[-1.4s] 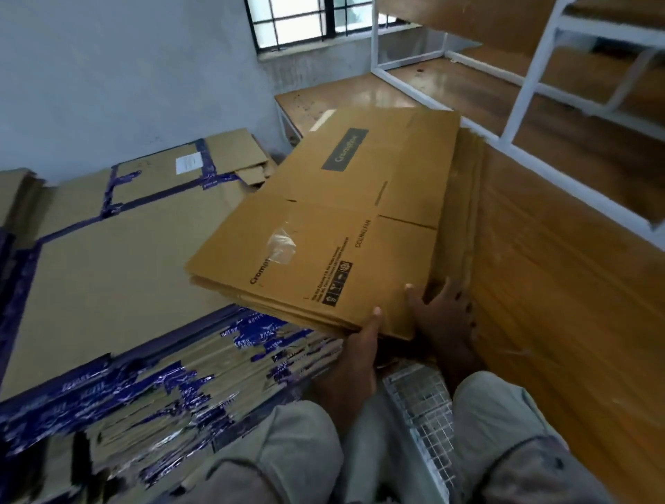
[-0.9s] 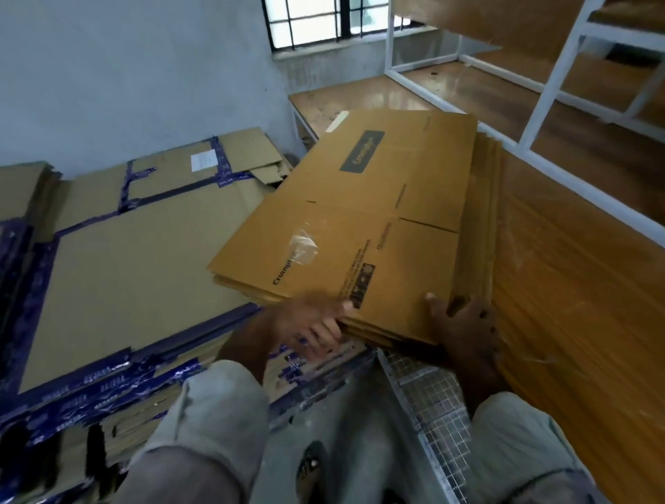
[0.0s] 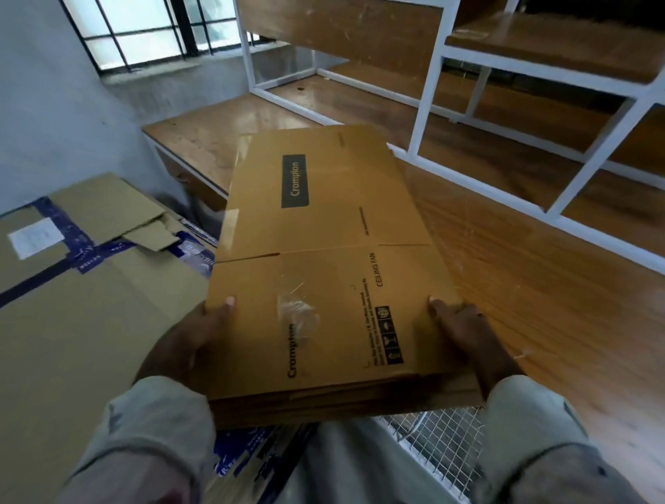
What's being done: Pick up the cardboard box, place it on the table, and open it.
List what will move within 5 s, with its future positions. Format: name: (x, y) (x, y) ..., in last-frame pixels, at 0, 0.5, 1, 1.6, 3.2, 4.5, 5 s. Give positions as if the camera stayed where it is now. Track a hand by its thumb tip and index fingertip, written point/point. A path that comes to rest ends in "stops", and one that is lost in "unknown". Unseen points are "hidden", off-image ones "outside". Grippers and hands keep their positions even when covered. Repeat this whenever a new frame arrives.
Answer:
stack of flattened brown Crompton cardboard boxes: (324, 255) (326, 258) (347, 260) (446, 281) hidden outside outside
left hand: (234, 296)/(221, 305) (237, 303)/(219, 308) (268, 312)/(253, 331) (391, 351)/(356, 364) unknown
right hand: (427, 296)/(463, 310) (428, 298)/(444, 317) (454, 280)/(475, 294) (553, 282)/(546, 288) outside outside/(106, 478) unknown

